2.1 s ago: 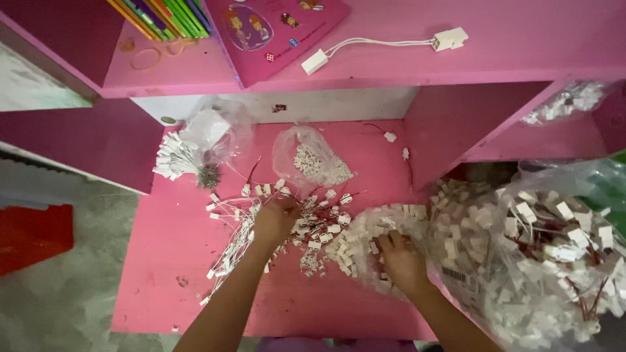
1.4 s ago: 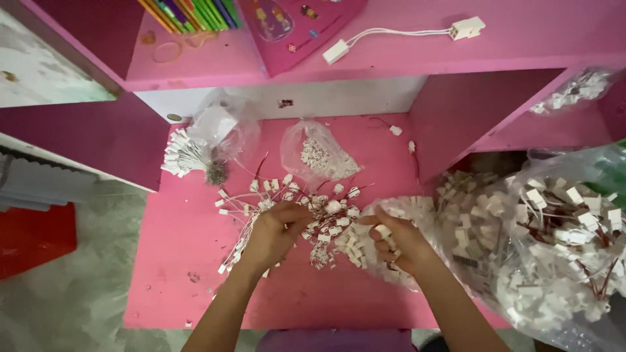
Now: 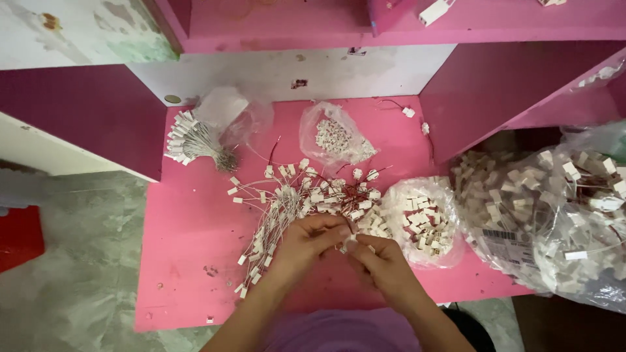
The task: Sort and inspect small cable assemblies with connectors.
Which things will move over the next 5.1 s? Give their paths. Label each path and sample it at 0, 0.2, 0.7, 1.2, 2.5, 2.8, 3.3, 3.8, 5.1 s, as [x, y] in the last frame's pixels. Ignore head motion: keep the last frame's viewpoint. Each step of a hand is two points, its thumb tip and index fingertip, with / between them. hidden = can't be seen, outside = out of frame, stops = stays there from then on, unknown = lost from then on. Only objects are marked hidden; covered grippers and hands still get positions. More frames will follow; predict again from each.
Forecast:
handful of white connector housings: hidden [368, 268] [370, 276] hidden [398, 241] [379, 260] [389, 261] [389, 259] [399, 250]
red-wire cable with white plug: [350, 236] [348, 243] [350, 247] [348, 267] [346, 268] [321, 266] [321, 282] [325, 284] [362, 246]
white connector housing: hidden hidden hidden hidden hidden hidden [369, 234] [369, 233] [384, 234]
left hand: [342, 231]/[347, 226] [346, 233]/[349, 231] [344, 229]/[349, 227] [354, 234]/[353, 234] [357, 245]/[360, 245] [333, 237]/[337, 241] [346, 255]/[343, 262] [346, 250]/[341, 257] [335, 226]/[334, 230]
right hand: [352, 244]/[354, 259] [354, 248]/[356, 259] [360, 252]/[343, 267] [377, 227]/[362, 226] [372, 230]/[365, 228] [388, 231]/[353, 219] [378, 246]/[368, 223] [373, 243]/[367, 228] [388, 233]/[383, 235]

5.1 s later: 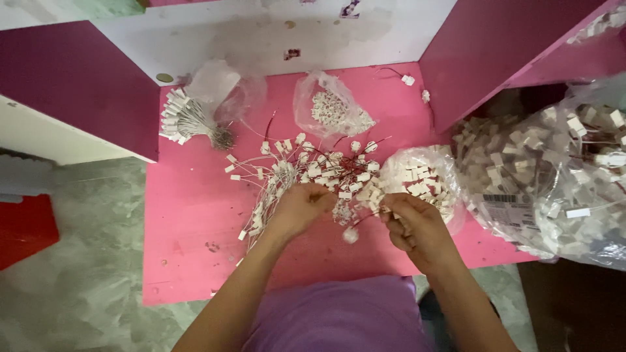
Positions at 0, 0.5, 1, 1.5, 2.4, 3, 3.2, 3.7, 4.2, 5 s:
handful of white connector housings: [400, 224] [397, 237] [374, 236] [380, 241] [367, 232] [388, 220] [386, 219] [378, 228] [371, 235] [362, 241]
red-wire cable with white plug: [362, 222] [369, 242] [338, 237] [344, 246] [358, 251] hidden hidden hidden [341, 244] [346, 258]
white-wire cable with white plug: hidden hidden hidden hidden hidden hidden hidden hidden [245, 171] [249, 214]
white connector housing: [384, 208] [383, 226] [356, 222] [362, 225] [357, 215] [357, 219] [355, 219] [348, 222] [355, 223] [346, 232]
left hand: [333, 203]/[333, 207] [329, 217]/[327, 210] [346, 210]/[347, 204] [353, 220]/[357, 209] [351, 222]/[356, 205] [351, 231]/[353, 214] [351, 228]/[351, 214] [345, 232]/[346, 220] [237, 188]/[238, 182] [252, 203]/[257, 210]
right hand: [388, 208]/[383, 210] [384, 216]/[380, 221] [357, 215]/[351, 221] [365, 214]/[359, 223] [367, 215]/[359, 224] [367, 209]/[373, 219] [365, 208]/[370, 220] [357, 216]/[358, 223] [357, 205]/[353, 220] [345, 215]/[337, 226]

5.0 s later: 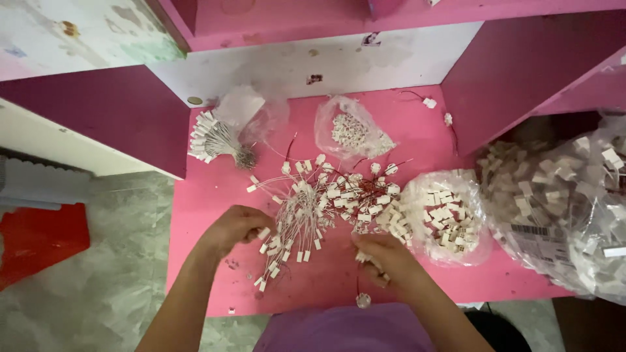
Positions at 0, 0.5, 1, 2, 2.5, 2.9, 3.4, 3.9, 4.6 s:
handful of white connector housings: [377, 267] [337, 274] [349, 274] [351, 254] [351, 244] [358, 241] [344, 240] [352, 235] [363, 224]
red-wire cable with white plug: [360, 284] [354, 289] [370, 288] [351, 257] [368, 261] [371, 267] [369, 265] [329, 248] [347, 238]
white-wire cable with white plug: [265, 233] [312, 238] [296, 272] [294, 263] [303, 263] [302, 266] [298, 261] [300, 273] [310, 249]
white connector housing: [361, 256] hidden hidden hidden hidden hidden hidden [337, 221] [341, 222]
left hand: [269, 222]/[273, 229] [301, 219]/[307, 223] [306, 235]/[314, 241] [307, 233]/[316, 241] [315, 237]/[323, 251] [317, 238]/[322, 246] [306, 231]/[312, 237] [312, 241]/[316, 249] [330, 249]/[330, 252]
right hand: [360, 239]/[352, 250] [318, 258]/[321, 271] [328, 265]/[324, 261] [328, 225]/[326, 234] [339, 228]/[334, 239] [345, 220]/[345, 235] [333, 229]/[328, 225] [337, 207]/[335, 214] [344, 206]/[350, 213]

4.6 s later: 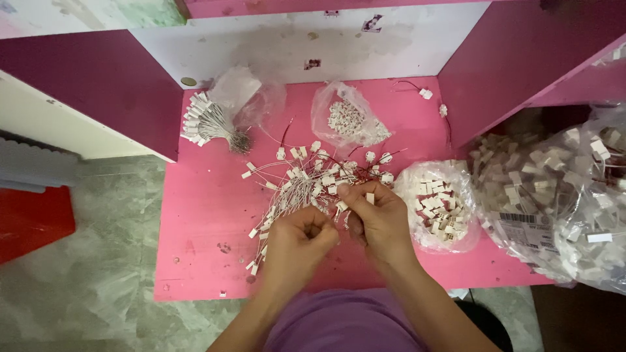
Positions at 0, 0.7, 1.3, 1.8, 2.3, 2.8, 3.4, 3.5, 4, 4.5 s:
handful of white connector housings: [364, 207] [356, 214] [353, 224] [401, 262] [396, 256] [389, 248] [400, 220] [399, 222] [380, 254] [398, 260]
red-wire cable with white plug: [347, 221] [334, 239] [345, 245] [372, 265] [360, 260] [357, 257] [341, 266] [338, 268] [335, 267] [331, 265]
white-wire cable with white plug: [310, 231] [321, 207] [338, 237] [350, 258] [342, 255] [346, 246] hidden hidden hidden [324, 252]
white connector housing: [342, 204] hidden hidden [382, 244] [370, 240] [374, 232] [375, 220] [374, 223] [359, 256] [355, 256]
left hand: [331, 231]/[330, 234] [327, 221]/[328, 229] [341, 226]/[345, 229] [324, 216]/[325, 213] [327, 216]/[328, 210] [363, 222]/[366, 212] [366, 229]/[369, 212] [365, 230]/[370, 214] [350, 256]/[355, 246] [272, 176]/[272, 177]
right hand: [346, 189]/[351, 196] [331, 206]/[329, 208] [355, 209]/[351, 220] [385, 228]/[382, 243] [373, 227]/[365, 237] [372, 218]/[365, 225] [382, 210]/[382, 217] [381, 211]/[382, 221] [365, 246]/[362, 250] [399, 237]/[394, 240]

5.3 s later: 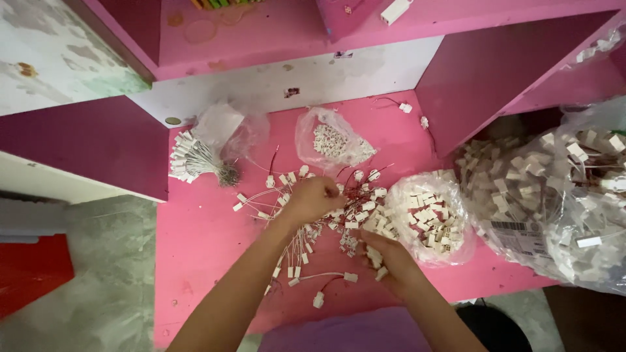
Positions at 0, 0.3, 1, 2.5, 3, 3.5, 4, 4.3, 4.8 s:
handful of white connector housings: [377, 262] [363, 257] [367, 268] [385, 259] [375, 256] [372, 257] [384, 257] [384, 257] [378, 254]
red-wire cable with white plug: [340, 191] [347, 225] [337, 251] [351, 245] [346, 249] [318, 296] [319, 299] [316, 296] [320, 293]
left hand: [345, 203]/[335, 198] [342, 225]/[343, 220] [330, 213]/[336, 212] [346, 249]/[354, 257] [341, 250]/[343, 254] [341, 262]/[345, 269] [339, 254]/[343, 263] [337, 254]/[340, 263] [342, 251]/[343, 259]
right hand: [364, 234]/[353, 239] [352, 232]/[344, 229] [341, 270]/[346, 267] [363, 237]/[359, 240] [371, 226]/[356, 230] [369, 242]/[354, 225] [376, 237]/[365, 222] [374, 238]/[364, 226] [357, 244]/[349, 234]

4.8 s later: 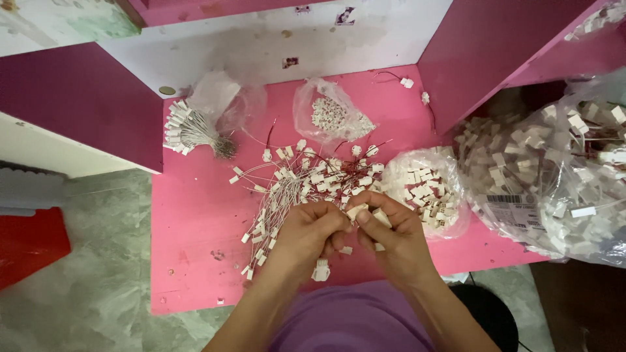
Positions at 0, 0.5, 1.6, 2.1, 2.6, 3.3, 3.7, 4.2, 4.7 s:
handful of white connector housings: [381, 225] [382, 227] [389, 252] [388, 240] [393, 242] [396, 241] [384, 243] [393, 247] [375, 236]
red-wire cable with white plug: [322, 262] [321, 252] [350, 251] [338, 246] [349, 221] [342, 229] [343, 234] [344, 239] [346, 250]
white connector housing: [357, 211] [358, 212] [368, 235] [366, 223] [369, 215] [372, 219] [362, 221] [374, 226] [357, 223]
left hand: [345, 222]/[346, 229] [342, 219]/[345, 225] [355, 221]/[352, 216] [356, 221]/[361, 214] [361, 223]/[363, 207] [361, 225]/[367, 211] [352, 227]/[357, 211] [250, 181]/[254, 179] [241, 190]/[236, 184]
right hand: [360, 215]/[352, 205] [365, 214]/[358, 205] [369, 222]/[369, 232] [371, 213]/[367, 216] [381, 206]/[380, 209] [382, 209]/[385, 219] [370, 209]/[372, 218] [378, 218]/[373, 225] [358, 206]/[355, 223]

